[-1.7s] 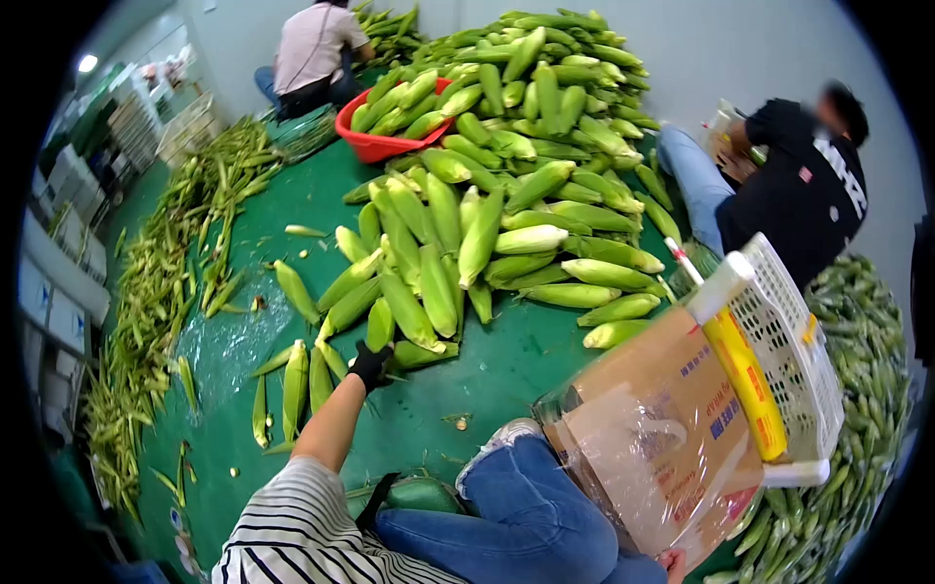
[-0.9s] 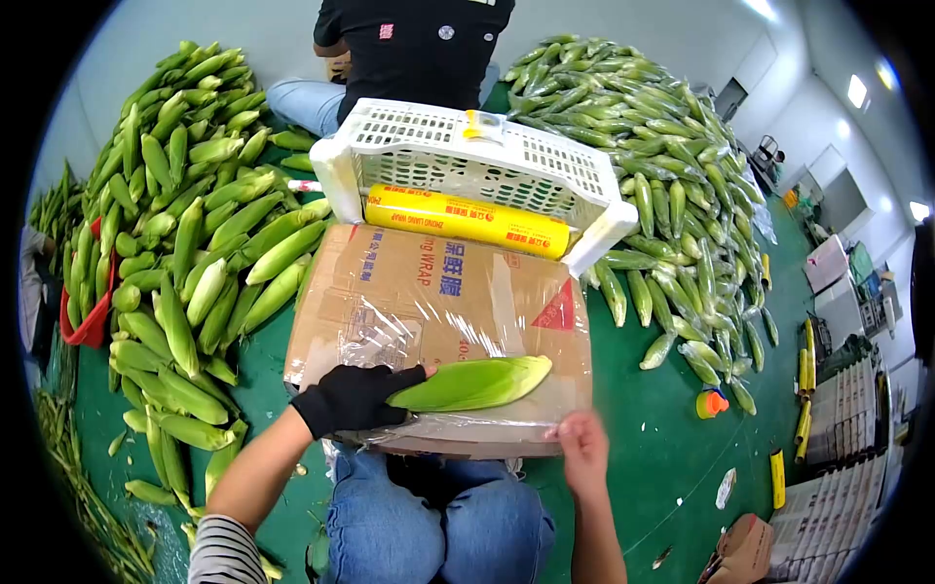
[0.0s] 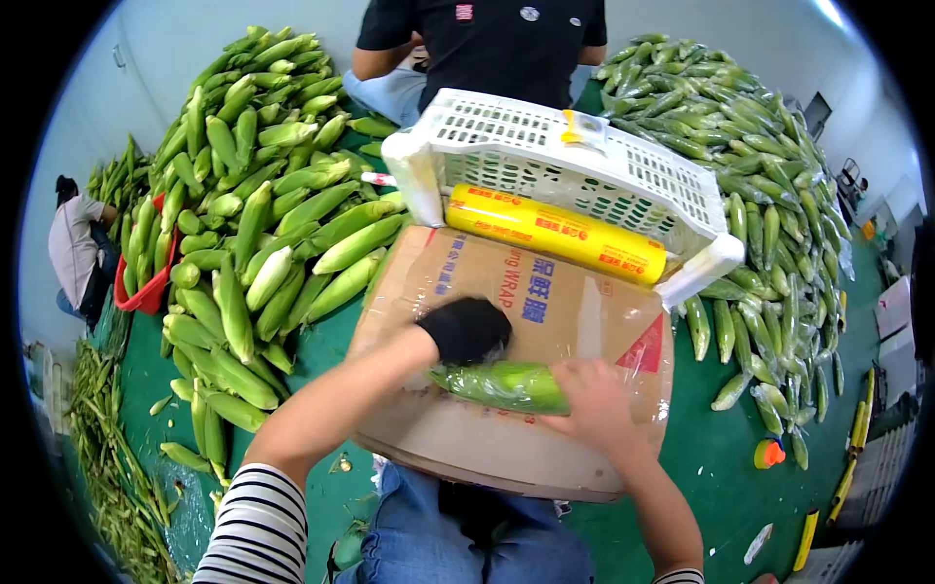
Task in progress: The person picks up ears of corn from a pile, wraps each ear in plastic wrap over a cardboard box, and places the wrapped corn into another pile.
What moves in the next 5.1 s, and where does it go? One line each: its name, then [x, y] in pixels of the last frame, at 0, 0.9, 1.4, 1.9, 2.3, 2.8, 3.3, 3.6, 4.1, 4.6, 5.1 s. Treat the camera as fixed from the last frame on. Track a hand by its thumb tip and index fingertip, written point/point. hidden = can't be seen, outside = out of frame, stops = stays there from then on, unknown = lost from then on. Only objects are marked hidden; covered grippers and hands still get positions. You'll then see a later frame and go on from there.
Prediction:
green ear of corn: [508, 387] [532, 343] [594, 478] [506, 407] [606, 517] [744, 322] hidden hidden hidden hidden hidden
green ear of corn: [243, 378] [243, 378] [243, 378] [243, 378] [243, 378] [243, 378] [243, 378] [243, 378] [249, 314] [521, 422] [489, 374]
left hand: [492, 345]/[494, 342] [519, 311]/[523, 269] [569, 408]/[590, 348] [430, 303]/[441, 309] [501, 492]/[516, 462] [573, 451]/[607, 410] [444, 314]/[443, 306] [331, 422]/[316, 396] [245, 332]/[245, 318] [480, 441]/[519, 392] [424, 310]/[425, 299]
right hand: [544, 419]/[554, 369] [541, 371]/[542, 317] [591, 477]/[594, 425] [540, 474]/[543, 427] [774, 505]/[750, 507] [721, 327]/[736, 325] [641, 381]/[641, 387] [599, 475]/[602, 469] [595, 471]/[597, 472] [608, 448]/[611, 429] [548, 370]/[557, 359]

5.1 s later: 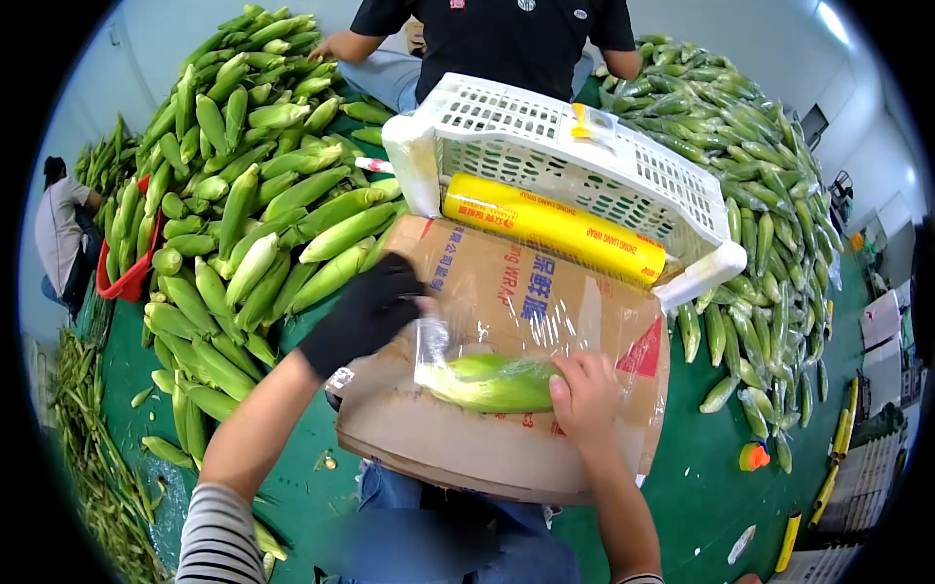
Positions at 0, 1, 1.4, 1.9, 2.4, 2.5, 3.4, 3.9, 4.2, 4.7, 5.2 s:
green ear of corn: [500, 384] [506, 377] [476, 421] [541, 419] [549, 426] [597, 442] hidden hidden hidden hidden hidden
pale green ear of corn: [251, 272] [251, 272] [251, 272] [251, 272] [251, 272] [251, 272] [251, 272] [251, 272] [253, 262] [501, 402] [518, 375]
left hand: [422, 309]/[424, 297] [507, 342]/[515, 298] [504, 309]/[514, 277] [527, 322]/[558, 270] [465, 357]/[475, 343] [542, 461]/[540, 402] [467, 283]/[469, 272] [296, 379]/[281, 358] [255, 294]/[236, 279] [455, 434]/[474, 391] [416, 410]/[405, 396]
right hand: [551, 374]/[559, 362] [520, 416]/[534, 358] [514, 460]/[518, 405] [568, 414]/[510, 435] [653, 418]/[653, 423] [723, 417]/[707, 412] [623, 352]/[632, 342] [591, 474]/[595, 475] [589, 473]/[594, 476] [588, 475]/[594, 477] [541, 389]/[564, 359]

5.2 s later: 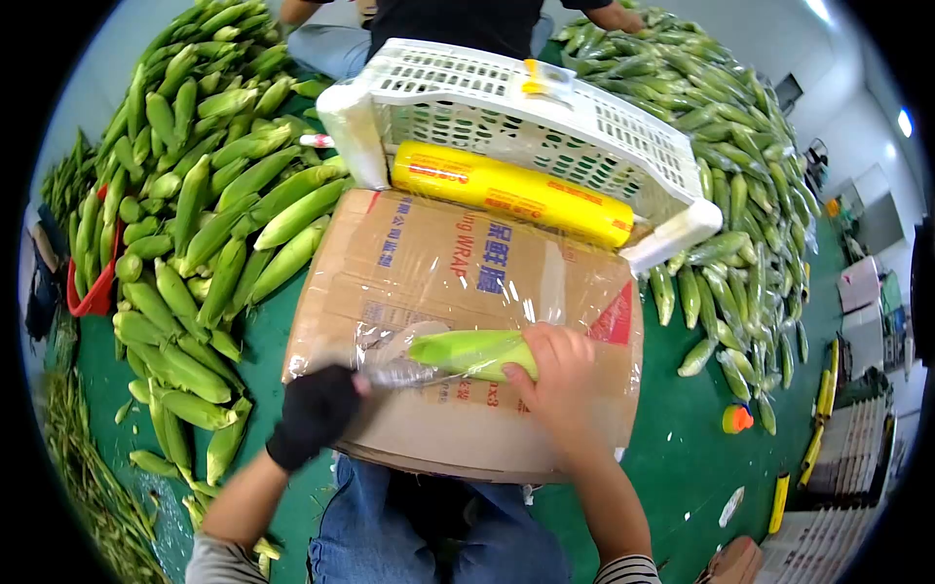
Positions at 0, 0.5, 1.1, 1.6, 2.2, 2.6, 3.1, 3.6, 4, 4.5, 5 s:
pale green ear of corn: [479, 353] [478, 417] [462, 503] [493, 397] [645, 373] hidden hidden hidden hidden hidden hidden
green ear of corn: [194, 410] [194, 410] [194, 410] [194, 410] [194, 410] [194, 410] [194, 410] [209, 408] [443, 386] [453, 351] [462, 325]
left hand: [376, 397]/[364, 383] [459, 442]/[462, 373] [466, 272]/[478, 245] [448, 364]/[447, 327] [556, 469]/[601, 420] [423, 361]/[430, 304] [351, 431]/[360, 419] [194, 404]/[191, 402] [379, 441]/[390, 390] [397, 435]/[366, 373] [415, 403]/[344, 301]
right hand: [506, 367]/[528, 333] [489, 398]/[504, 377] [499, 518]/[492, 467] [556, 370]/[504, 377] [617, 384]/[600, 373] [668, 285]/[657, 274] [591, 406]/[594, 406] [568, 440]/[565, 440] [562, 446]/[571, 444] [516, 349]/[529, 326] [529, 319]/[535, 318]

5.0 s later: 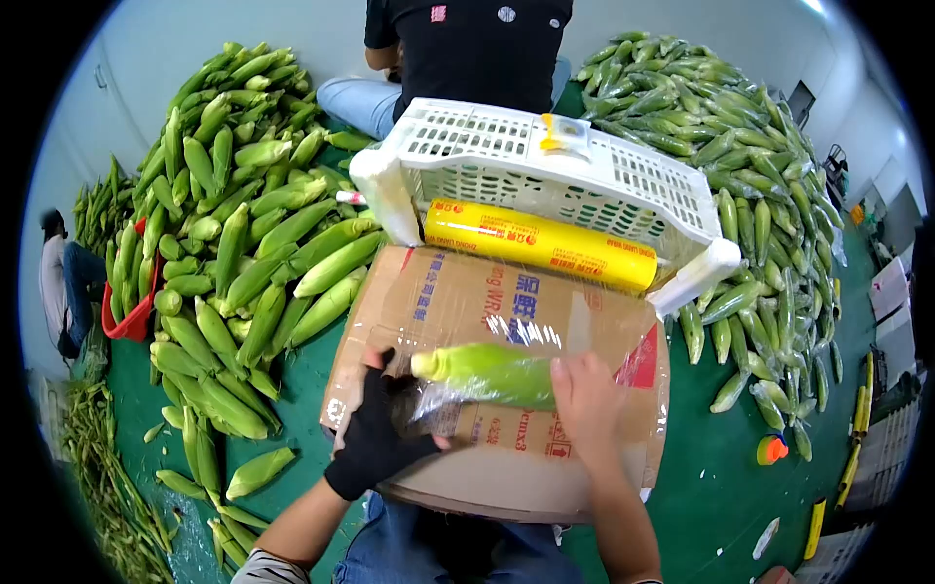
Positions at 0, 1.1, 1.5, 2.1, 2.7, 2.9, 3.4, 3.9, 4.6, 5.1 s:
green ear of corn: [494, 375] [511, 440] [509, 357] [532, 428] [585, 447] [646, 421] hidden hidden hidden hidden
green ear of corn: [234, 409] [234, 409] [234, 409] [234, 409] [234, 409] [234, 409] [234, 409] [234, 409] [245, 387] [523, 416]
left hand: [449, 444]/[387, 353] [498, 463]/[492, 406] [516, 322]/[515, 295] [537, 381]/[497, 285] [511, 480]/[493, 442] [584, 480]/[594, 443] [469, 398]/[492, 351] [376, 448]/[380, 435] [260, 424]/[239, 400] [495, 449]/[514, 370]
right hand: [555, 369]/[561, 367] [519, 471]/[529, 417] [533, 395]/[539, 336] [587, 445]/[510, 463] [693, 408]/[670, 416] [656, 423]/[629, 404] [741, 328]/[726, 317] [634, 464]/[636, 469] [604, 486]/[604, 488] [575, 427]/[581, 397]

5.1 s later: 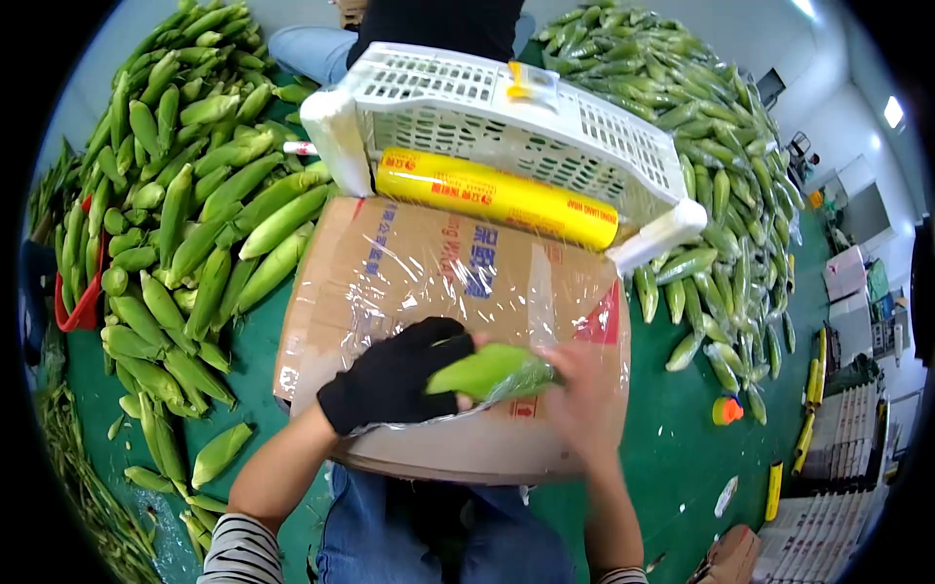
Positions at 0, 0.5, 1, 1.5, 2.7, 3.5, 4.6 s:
green ear of corn: [489, 374] [474, 355] [454, 311] [528, 446] [733, 236] hidden hidden
green ear of corn: [165, 310] [165, 310] [165, 310] [165, 310] [165, 310] [165, 310] [516, 406]
left hand: [461, 410]/[477, 324] [467, 308]/[467, 294] [462, 269]/[467, 236] [500, 376]/[516, 330] [522, 429]/[554, 376] [320, 457]/[311, 441] [445, 437]/[461, 384]
right hand: [544, 384]/[549, 352] [507, 344]/[523, 320] [479, 343]/[480, 281] [535, 458]/[528, 417] [755, 270]/[737, 255] [571, 442]/[570, 443] [575, 456]/[577, 456]

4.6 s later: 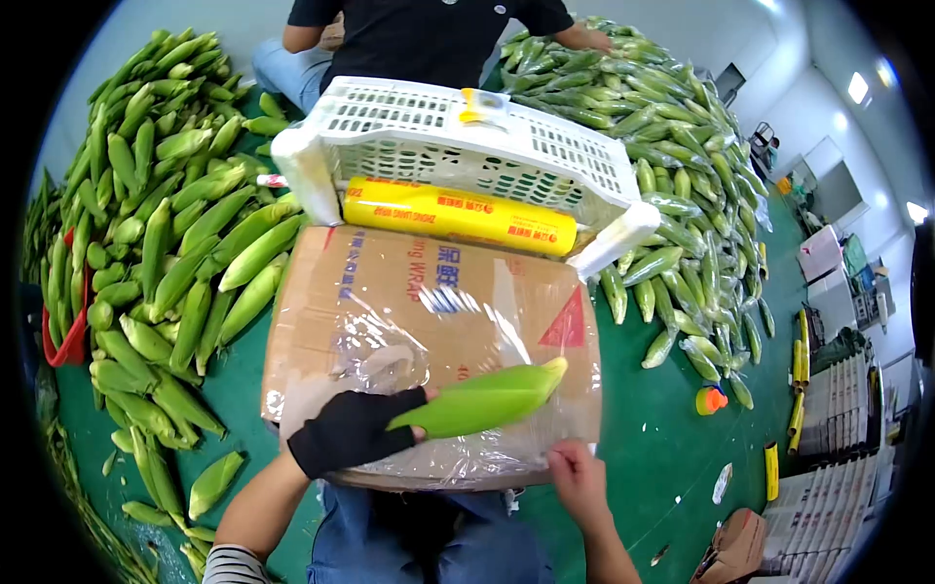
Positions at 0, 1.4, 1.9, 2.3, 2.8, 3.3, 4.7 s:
green ear of corn: [479, 401] [439, 385] [414, 335] [418, 501] [452, 381] [592, 419] hidden
left hand: [423, 441]/[434, 391] [430, 396]/[417, 339] [428, 300]/[431, 256] [425, 305]/[435, 274] [413, 315]/[414, 293] [427, 449]/[436, 455] [318, 433]/[319, 414]
right hand: [552, 453]/[554, 453] [459, 420]/[465, 361] [455, 369]/[449, 315] [492, 516]/[460, 468] [477, 404]/[413, 425] [680, 428]/[664, 408] [559, 432]/[563, 432]

